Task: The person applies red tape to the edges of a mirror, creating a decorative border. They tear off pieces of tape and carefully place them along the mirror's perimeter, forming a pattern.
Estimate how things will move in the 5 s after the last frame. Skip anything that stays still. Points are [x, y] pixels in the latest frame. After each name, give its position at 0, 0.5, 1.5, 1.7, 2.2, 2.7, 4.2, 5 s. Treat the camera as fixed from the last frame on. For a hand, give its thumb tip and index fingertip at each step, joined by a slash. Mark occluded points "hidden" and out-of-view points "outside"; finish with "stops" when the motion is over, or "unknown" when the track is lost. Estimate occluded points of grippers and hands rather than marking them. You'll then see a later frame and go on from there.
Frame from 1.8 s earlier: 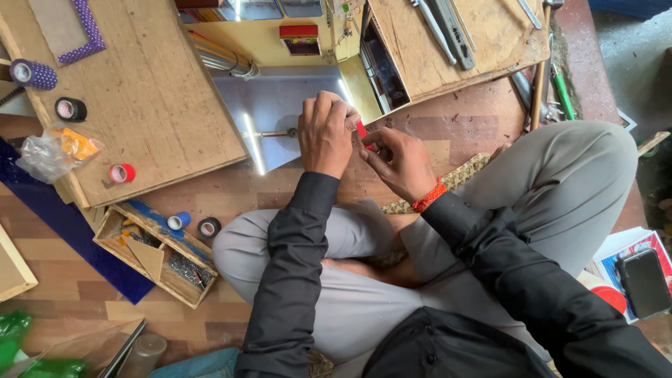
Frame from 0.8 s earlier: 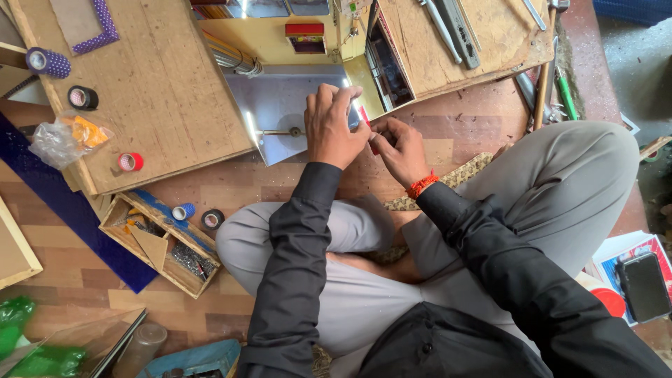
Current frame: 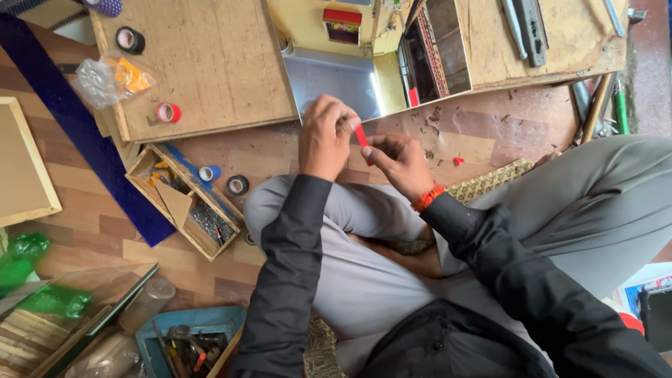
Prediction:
arch-shaped mirror: [362, 37] [362, 37] [362, 37] [355, 23] [322, 35] [327, 61] stops
small red tape roll: [369, 155] [365, 147] [418, 129] [449, 109] [372, 173] [375, 170] [389, 143] [396, 153]
left hand: [360, 120]/[351, 121] [358, 108]/[348, 105] [356, 135]/[349, 105] [325, 148]/[320, 118] [231, 121]/[232, 96] [369, 163]/[368, 158] [235, 89]/[230, 91] [372, 135]/[311, 91]
right hand: [367, 152]/[365, 145] [364, 136]/[362, 140] [419, 134]/[423, 131] [450, 116]/[459, 112] [375, 182]/[379, 177] [376, 176]/[378, 166] [388, 149]/[387, 146] [405, 161]/[391, 155]

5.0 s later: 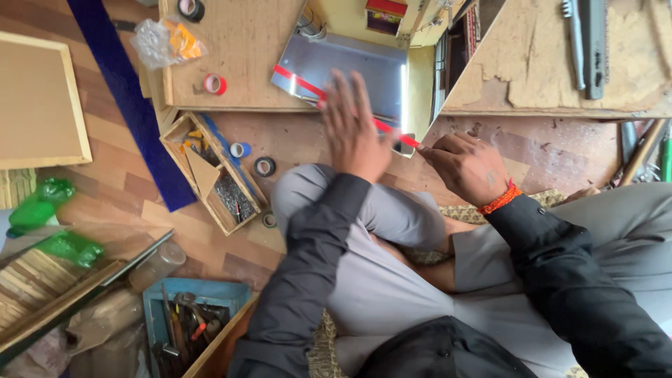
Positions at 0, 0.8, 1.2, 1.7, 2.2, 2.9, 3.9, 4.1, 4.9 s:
arch-shaped mirror: [380, 50] [396, 27] [391, 35] [390, 49] stops
small red tape roll: [425, 150] [487, 156] [504, 146] [497, 128] [508, 121] hidden [464, 138] [453, 146] [430, 145]
left hand: [404, 130]/[353, 75] [424, 164]/[403, 110] [343, 165]/[351, 107] [491, 135]/[487, 118] [478, 80]/[470, 79] [490, 69]/[490, 26] [449, 148]/[450, 136] [434, 151]/[438, 145] [406, 109]/[408, 106]
right hand: [432, 160]/[420, 151] [492, 154]/[489, 141] [509, 141]/[508, 126] [500, 131]/[508, 117] [500, 121]/[498, 113] [505, 107]/[498, 79] [468, 138]/[469, 117] [456, 149]/[460, 129] [421, 153]/[424, 137]

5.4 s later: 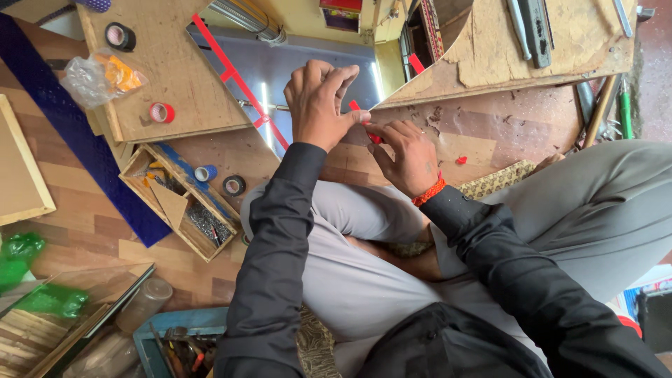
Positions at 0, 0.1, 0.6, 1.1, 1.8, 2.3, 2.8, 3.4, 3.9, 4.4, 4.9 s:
arch-shaped mirror: [323, 53] [323, 53] [323, 53] [326, 27] [329, 33] stops
small red tape roll: [376, 138] [377, 139] [381, 140] [434, 43] [459, 42] [477, 96] [509, 113] hidden hidden [509, 126] [461, 159]
left hand: [369, 121]/[355, 71] [365, 120]/[353, 70] [358, 121]/[357, 78] [321, 114]/[298, 81] [233, 49]/[227, 41] [339, 8]/outside [495, 122]/[492, 108] [468, 99]/[459, 95] [466, 103]/[458, 73] [470, 117]/[466, 78] [450, 173]/[444, 159]
right hand: [372, 147]/[368, 129] [372, 148]/[369, 130] [377, 150]/[374, 131] [447, 38]/[443, 29] [465, 34]/[462, 35] [490, 89]/[477, 85] [511, 117]/[521, 100] [503, 125]/[479, 110] [505, 131]/[472, 108] [506, 130]/[502, 106] [467, 158]/[463, 143]

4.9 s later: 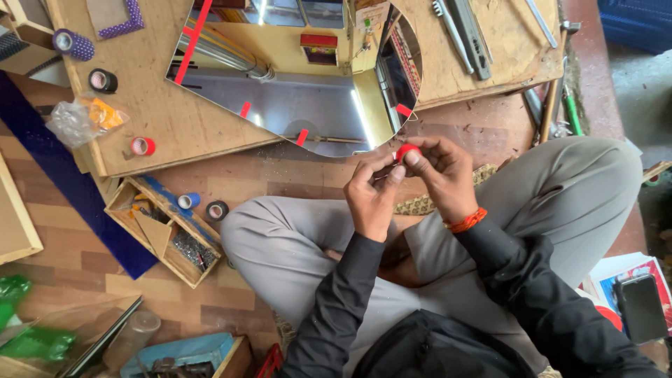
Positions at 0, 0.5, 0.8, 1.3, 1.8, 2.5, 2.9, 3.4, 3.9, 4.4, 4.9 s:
arch-shaped mirror: [297, 58] [297, 58] [297, 58] [297, 58] [297, 58] [297, 58] [297, 58] [272, 56] [289, 21] [277, 61] [277, 61]
small red tape roll: [407, 155] [387, 178] [385, 181] [372, 180] [374, 175] [380, 174] [390, 183] [385, 35] [376, 114] [368, 132] [369, 153]
left hand: [400, 169]/[394, 157] [366, 169]/[374, 168] [369, 177]/[358, 163] [353, 140]/[347, 129] [359, 134]/[348, 116] [352, 154]/[356, 126] [352, 158]/[357, 132] [304, 158]/[286, 137] [309, 65]/[295, 41] [329, 140]/[329, 118] [358, 168]/[357, 156]
right hand: [411, 153]/[408, 141] [389, 181]/[389, 168] [387, 179]/[390, 176] [366, 187]/[370, 175] [368, 187]/[370, 170] [373, 178]/[374, 169] [381, 184]/[383, 177] [390, 36]/[385, 29] [379, 114]/[383, 106] [375, 130]/[371, 129] [371, 152]/[374, 140]

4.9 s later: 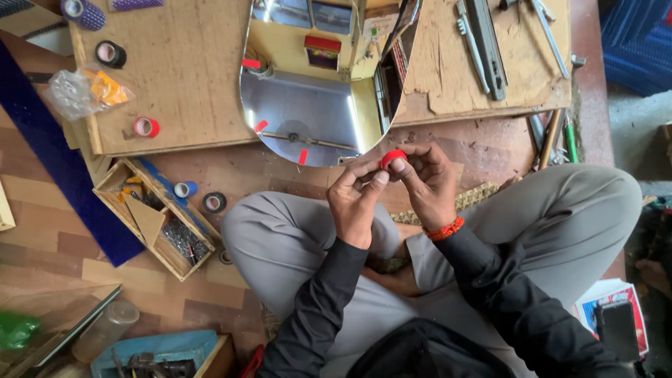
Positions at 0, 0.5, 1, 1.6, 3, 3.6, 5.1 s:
small red tape roll: [394, 161] [391, 172] [387, 161] hidden [373, 171] [431, 148] hidden
left hand: [382, 175]/[381, 162] [373, 146]/[367, 143] [369, 136]/[366, 115] [367, 136]/[368, 113] [300, 88]/[285, 63] [418, 159]/[412, 141] [407, 70]/[391, 52]
right hand: [396, 160]/[399, 149] [385, 175]/[386, 170] [385, 167]/[379, 155] [390, 172]/[377, 153] [379, 166]/[368, 157] [443, 155]/[445, 136] [434, 101]/[418, 83]

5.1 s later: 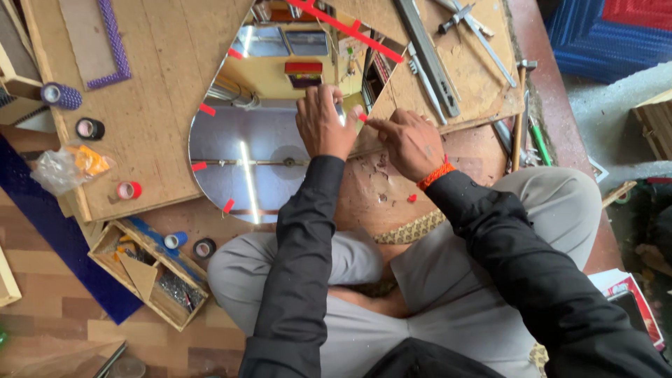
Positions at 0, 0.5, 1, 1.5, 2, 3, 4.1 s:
small red tape roll: hidden [394, 128] [355, 188] hidden hidden [339, 145] [357, 63]
left hand: [358, 109]/[337, 97] [363, 127]/[345, 102] [340, 187]/[345, 187] [321, 186]/[314, 188] [323, 184]/[304, 165] [227, 161]/[219, 149] [322, 207]/[298, 187]
right hand: [386, 135]/[368, 121] [395, 125]/[389, 102] [360, 193]/[353, 175] [341, 205]/[331, 198] [347, 205]/[329, 193] [346, 139]/[340, 135] [354, 55]/[351, 53]

